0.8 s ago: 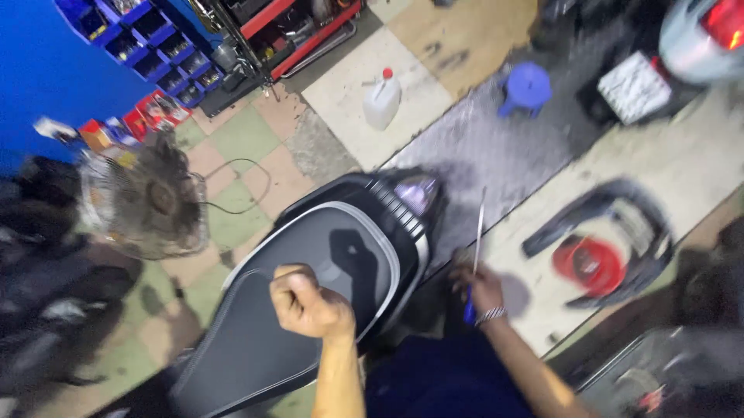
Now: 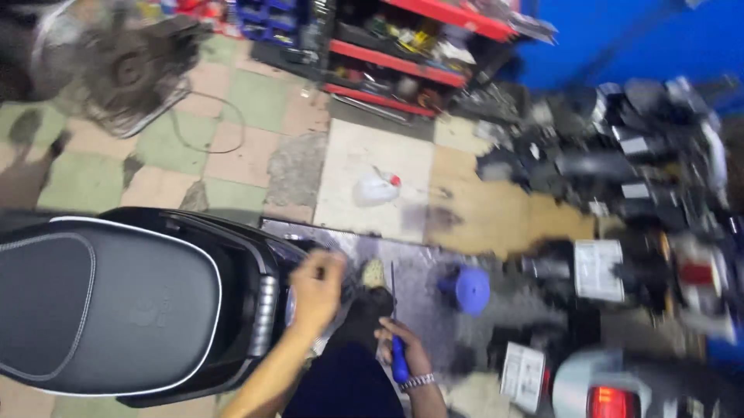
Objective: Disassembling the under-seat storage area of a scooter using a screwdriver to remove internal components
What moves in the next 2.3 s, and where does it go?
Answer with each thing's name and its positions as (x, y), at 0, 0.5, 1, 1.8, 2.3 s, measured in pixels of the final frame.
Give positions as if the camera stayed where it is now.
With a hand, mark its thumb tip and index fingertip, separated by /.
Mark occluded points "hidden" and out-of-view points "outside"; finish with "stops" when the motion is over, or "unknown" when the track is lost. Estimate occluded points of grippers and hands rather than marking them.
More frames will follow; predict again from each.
blue-handled screwdriver: (395, 329) (423, 185) (282, 106) (130, 135) (76, 120)
left hand: (337, 253)/(339, 264) (301, 169)/(309, 174) (66, 293)/(84, 293) outside (156, 362)/(194, 369)
right hand: (387, 324)/(381, 320) (418, 194)/(413, 192) (297, 112)/(299, 116) (153, 124)/(156, 121) (99, 108)/(100, 108)

